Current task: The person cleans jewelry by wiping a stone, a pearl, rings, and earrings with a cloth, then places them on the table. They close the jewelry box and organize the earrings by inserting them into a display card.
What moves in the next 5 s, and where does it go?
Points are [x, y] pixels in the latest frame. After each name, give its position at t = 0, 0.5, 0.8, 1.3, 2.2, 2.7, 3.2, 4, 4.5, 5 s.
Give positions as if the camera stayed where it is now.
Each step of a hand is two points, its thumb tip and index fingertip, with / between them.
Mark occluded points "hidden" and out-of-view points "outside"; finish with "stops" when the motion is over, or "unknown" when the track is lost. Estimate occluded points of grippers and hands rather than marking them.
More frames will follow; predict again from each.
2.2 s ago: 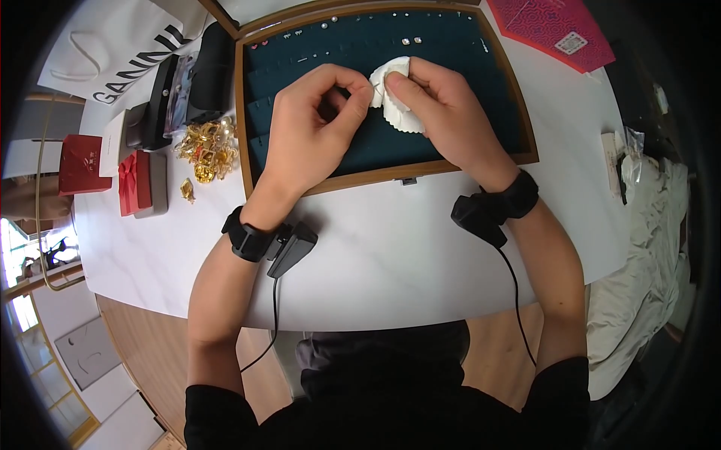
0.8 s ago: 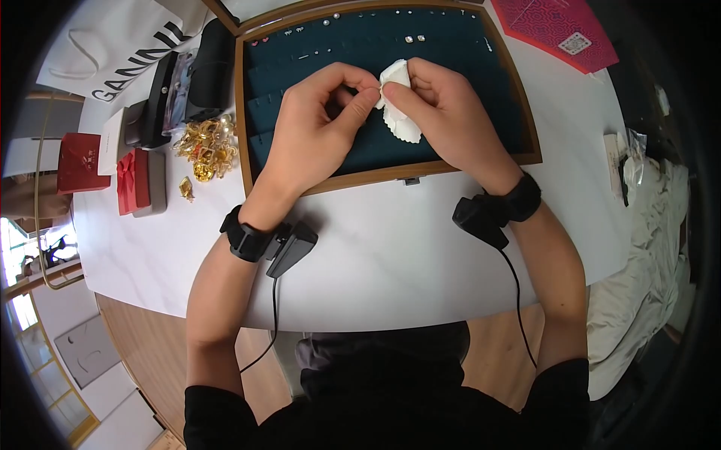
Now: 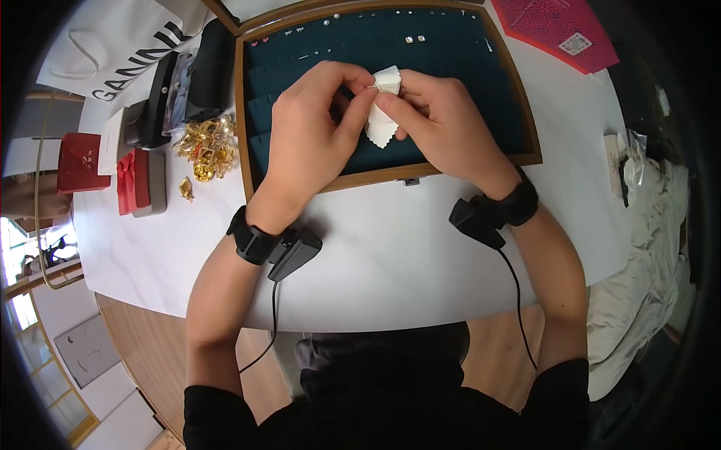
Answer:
white polishing cloth: [383, 107] [388, 107] [382, 105] [376, 117] [377, 123] [375, 124] [375, 121] [380, 95] [379, 108] [378, 114]
left hand: [372, 96]/[366, 85] [377, 98]/[370, 90] [371, 95]/[364, 91] [371, 99]/[367, 92] [188, 126]/[190, 126] [278, 63]/[277, 44] [300, 49]/[298, 44] [370, 99]/[372, 90] [368, 100]/[365, 68] [363, 110]/[375, 82]
right hand: [382, 97]/[394, 110] [390, 91]/[400, 104] [396, 92]/[390, 90] [383, 97]/[387, 104] [388, 104]/[391, 108] [384, 102]/[389, 109] [386, 99]/[392, 104] [391, 79]/[393, 77] [382, 99]/[380, 90] [387, 108]/[396, 107]

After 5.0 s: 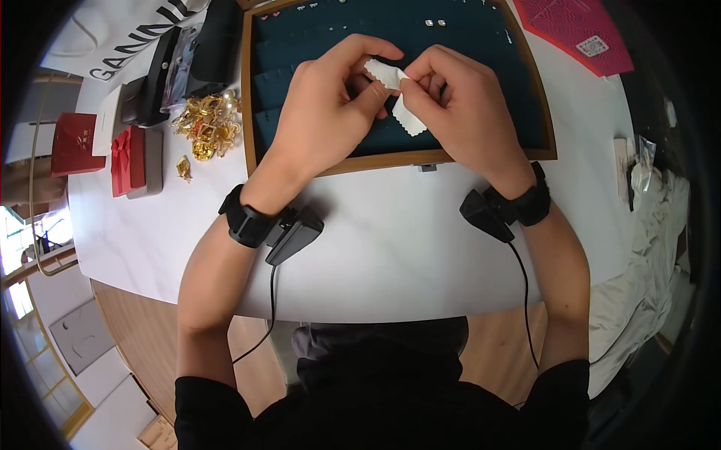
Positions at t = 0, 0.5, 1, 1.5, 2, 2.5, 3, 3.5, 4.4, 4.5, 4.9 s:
white polishing cloth: [398, 94] [404, 95] [402, 94] [402, 91] [400, 88] [407, 83] [402, 89] [414, 55] [404, 78] [406, 79] [389, 83]
left hand: [381, 89]/[395, 62] [387, 88]/[390, 52] [386, 85]/[379, 55] [383, 80]/[376, 58] [383, 73]/[374, 44] [380, 64]/[378, 52] [387, 67]/[387, 54] [392, 73]/[393, 64] [386, 73]/[384, 86] [387, 75]/[384, 85] [206, 76]/[199, 74]
right hand: [407, 89]/[417, 89] [407, 87]/[421, 91] [404, 90]/[424, 93] [405, 90]/[426, 92] [411, 74]/[403, 59] [419, 68]/[413, 58] [411, 74]/[403, 59] [412, 82]/[410, 65] [406, 93]/[415, 83] [407, 91]/[417, 86] [403, 98]/[417, 99]

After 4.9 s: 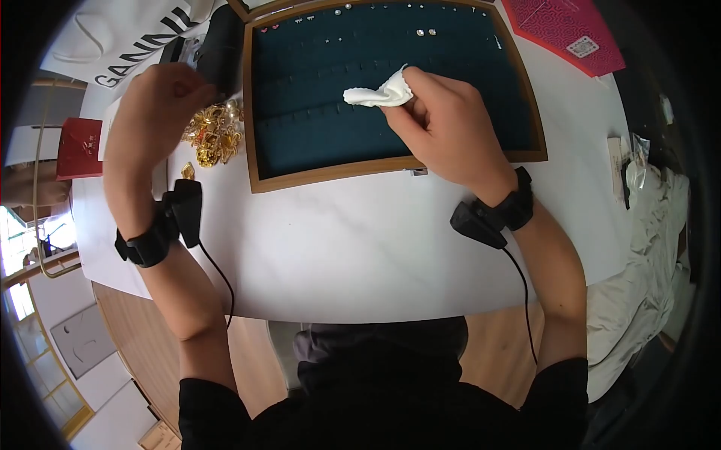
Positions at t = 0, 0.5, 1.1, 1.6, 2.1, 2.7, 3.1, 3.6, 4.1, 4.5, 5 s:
white polishing cloth: [381, 92] [378, 94] [369, 100] [368, 101] [367, 101] [394, 75] [378, 89] [384, 99] [386, 101] [396, 101] [384, 97]
tiny silver stud earring: [328, 40] [328, 40] [328, 40] [328, 40] [324, 32] hidden hidden hidden hidden hidden [383, 71]
left hand: [210, 86]/[203, 85] [215, 72]/[209, 70] [330, 39]/[329, 28] [325, 34]/[320, 34] [319, 30]/[320, 27] [360, 88]/[364, 68] [369, 95]/[372, 78] [379, 88]/[381, 73] [375, 94]/[378, 85] [381, 106]/[383, 104] [374, 93]/[370, 97]
right hand: [394, 106]/[407, 106] [390, 110]/[402, 108] [391, 109]/[398, 105] [390, 114]/[396, 109] [390, 115]/[394, 109] [408, 84]/[412, 78] [391, 96]/[395, 105] [390, 95]/[401, 112] [393, 94]/[407, 114] [396, 98]/[413, 116] [388, 100]/[399, 110]

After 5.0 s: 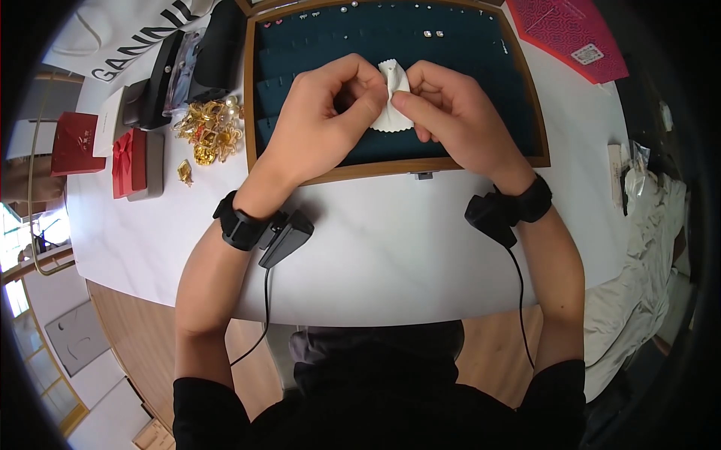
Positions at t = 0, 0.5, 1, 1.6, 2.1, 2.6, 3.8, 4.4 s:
left hand: [382, 94]/[377, 97] [393, 87]/[388, 80] [389, 94]/[389, 91] [296, 93]/[292, 85] [174, 109]/[172, 106] [334, 43]/[327, 24] [342, 19]/[329, 15] [370, 88]/[372, 80]
right hand: [397, 101]/[407, 112] [400, 93]/[403, 104] [407, 81]/[406, 89] [402, 83]/[408, 93] [393, 100]/[399, 104] [393, 103]/[405, 108] [396, 104]/[401, 115] [409, 84]/[403, 75]

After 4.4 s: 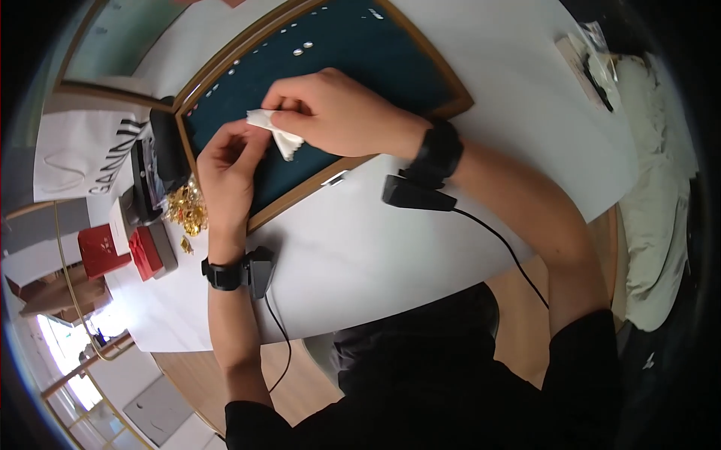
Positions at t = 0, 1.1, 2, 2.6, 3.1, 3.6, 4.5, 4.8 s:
white polishing cloth: [278, 133] [281, 142] [277, 138] [275, 137] [267, 143] [275, 140] [274, 149] [273, 151]
left hand: [262, 133]/[263, 125] [271, 138]/[270, 131] [271, 139]/[273, 135] [268, 134]/[269, 131] [264, 134]/[270, 130] [267, 137]/[270, 137] [155, 206]/[154, 206] [155, 198]/[153, 198]
right hand: [276, 119]/[275, 110] [286, 137]/[294, 129] [283, 134]/[285, 130] [279, 136]/[279, 126] [271, 140]/[260, 130] [280, 139]/[283, 130] stops

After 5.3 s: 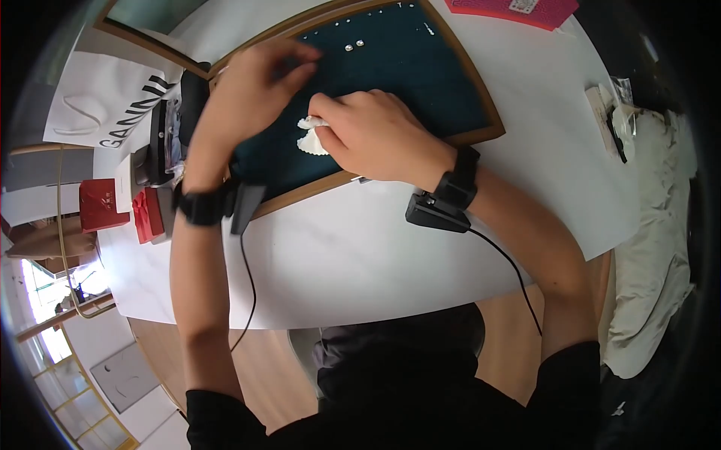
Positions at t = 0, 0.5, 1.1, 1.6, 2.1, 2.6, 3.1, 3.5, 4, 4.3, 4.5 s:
white polishing cloth: [312, 135] [314, 136] [313, 109] [316, 112] [319, 127] [317, 103] stops
square gem stud earring: [348, 47] [337, 38] hidden hidden hidden [313, 98] [310, 95] [312, 98] [313, 100] [309, 100] [306, 100]
left hand: [309, 69]/[309, 55] [334, 39]/[330, 35] [313, 113]/[311, 104] [306, 107]/[309, 105] [306, 111]/[317, 109] [308, 109]/[311, 100] [301, 104]/[305, 92] [304, 108]/[310, 97] [310, 110]/[313, 99] [301, 103]/[312, 96] [298, 102]/[310, 97]
right hand: [324, 130]/[327, 121] [327, 130]/[329, 121] [320, 107]/[320, 94] [316, 116]/[330, 112] [313, 119]/[339, 123] [318, 104]/[328, 100] [328, 102]/[328, 90] [317, 110]/[326, 100] stops

